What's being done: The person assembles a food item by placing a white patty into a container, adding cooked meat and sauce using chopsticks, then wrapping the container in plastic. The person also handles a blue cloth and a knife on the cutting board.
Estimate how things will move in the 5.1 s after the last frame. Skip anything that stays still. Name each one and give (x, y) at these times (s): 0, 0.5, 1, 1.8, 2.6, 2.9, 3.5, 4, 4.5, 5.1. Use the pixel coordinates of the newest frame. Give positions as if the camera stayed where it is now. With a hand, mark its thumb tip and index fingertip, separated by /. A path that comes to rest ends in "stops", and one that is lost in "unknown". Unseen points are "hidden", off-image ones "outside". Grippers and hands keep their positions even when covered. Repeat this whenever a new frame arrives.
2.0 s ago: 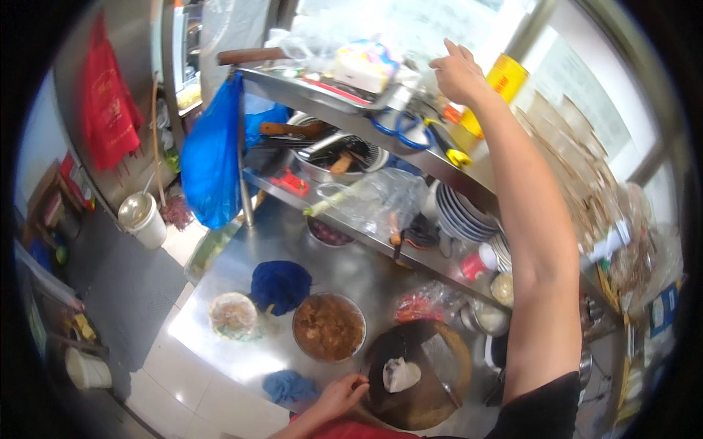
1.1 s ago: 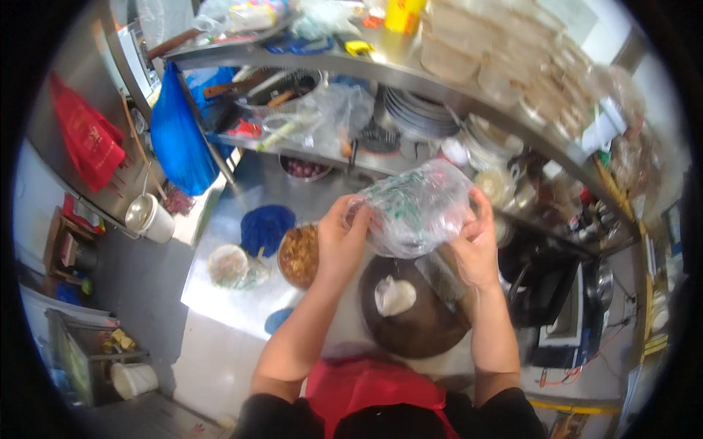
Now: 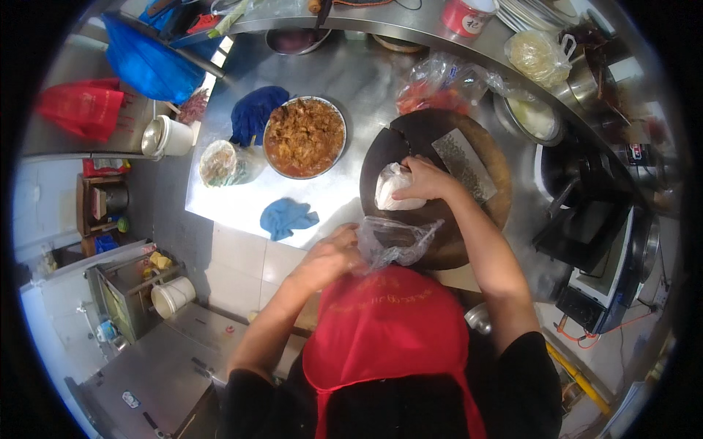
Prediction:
clear plastic bag with green print: (393, 241) (407, 223) (399, 210) (373, 242) (151, 288) (120, 244) (90, 181) (94, 109) (125, 41) outside
bun in white paper wrapper: (398, 188) (422, 185) (390, 216) (349, 247) (144, 296) (114, 247) (87, 179) (98, 103) (121, 42) outside
left hand: (358, 265)/(357, 259) (387, 242)/(384, 232) (364, 230)/(368, 214) (349, 265)/(337, 263) (176, 288)/(175, 281) (146, 255)/(143, 244) (107, 186)/(108, 188) (103, 112)/(104, 107) (134, 42)/(137, 41) outside
right hand: (397, 197)/(405, 165) (430, 208)/(436, 173) (395, 217)/(403, 195) (446, 212)/(439, 204) (167, 270)/(162, 265) (125, 253)/(124, 249) (99, 186)/(99, 181) (109, 102)/(111, 101) (138, 42)/(139, 39) outside

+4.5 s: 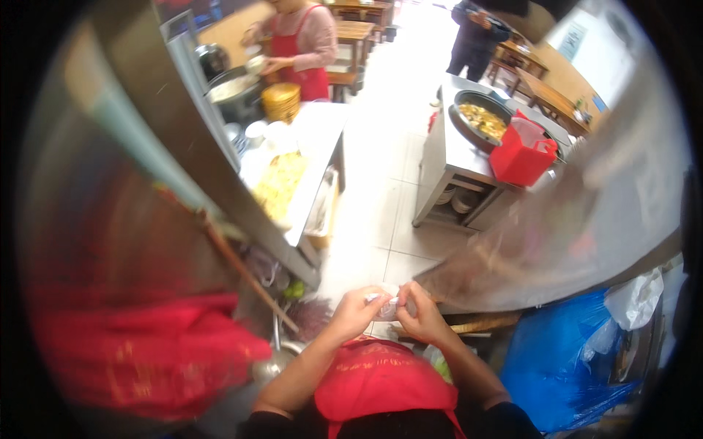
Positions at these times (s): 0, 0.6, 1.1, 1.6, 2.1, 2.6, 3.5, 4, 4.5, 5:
clear plastic bag with green print: (388, 304) (462, 153) (468, 136) (465, 140) (466, 136) (464, 140) (471, 138) (482, 138) (525, 169) hidden
bun in white paper wrapper: (388, 308) (461, 155) (467, 137) (464, 140) (463, 140) (463, 140) (470, 138) (482, 138) (525, 169) hidden
dark printed door curtain: (582, 219) (582, 219) (581, 161) (557, 121) (554, 87) (554, 87) (554, 87) (554, 87) (622, 247) (604, 262)
left hand: (386, 300)/(392, 298) (450, 167)/(452, 171) (450, 139)/(448, 145) (458, 149)/(459, 150) (463, 151)/(462, 152) (461, 152)/(462, 151) (462, 149)/(462, 149) (473, 145)/(478, 140) (541, 326)/(566, 327) (463, 419)/(465, 421)
right hand: (400, 306)/(404, 300) (458, 167)/(462, 170) (468, 158)/(469, 158) (464, 157)/(461, 156) (462, 155)/(462, 156) (458, 161)/(457, 161) (465, 150)/(465, 154) (449, 187)/(454, 193) (424, 298)/(424, 305) (326, 417)/(327, 414)

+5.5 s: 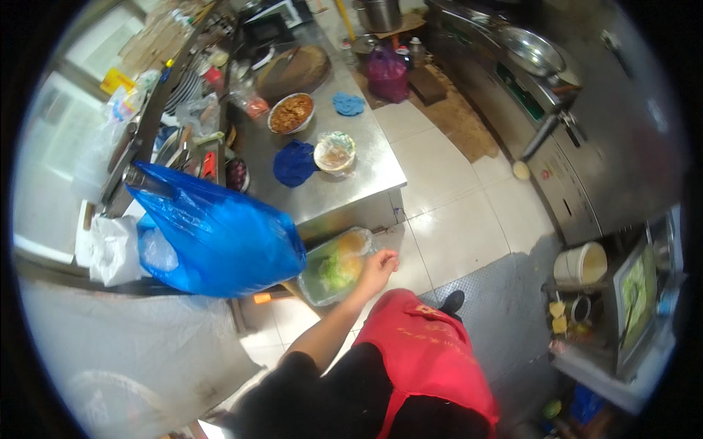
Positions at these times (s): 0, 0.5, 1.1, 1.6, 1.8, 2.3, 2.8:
left hand: (394, 260)/(396, 256) (378, 210)/(380, 207) (375, 120)/(376, 120) (357, 90)/(357, 92) (341, 68)/(341, 70) (315, 53)/(317, 55) (316, 45)/(318, 48)
right hand: (463, 372)/(461, 375) (508, 184)/(510, 185) (519, 180)/(523, 184) (374, 45)/(379, 45) (342, 21)/(341, 21) (293, 3)/outside (292, 5)/(281, 1)

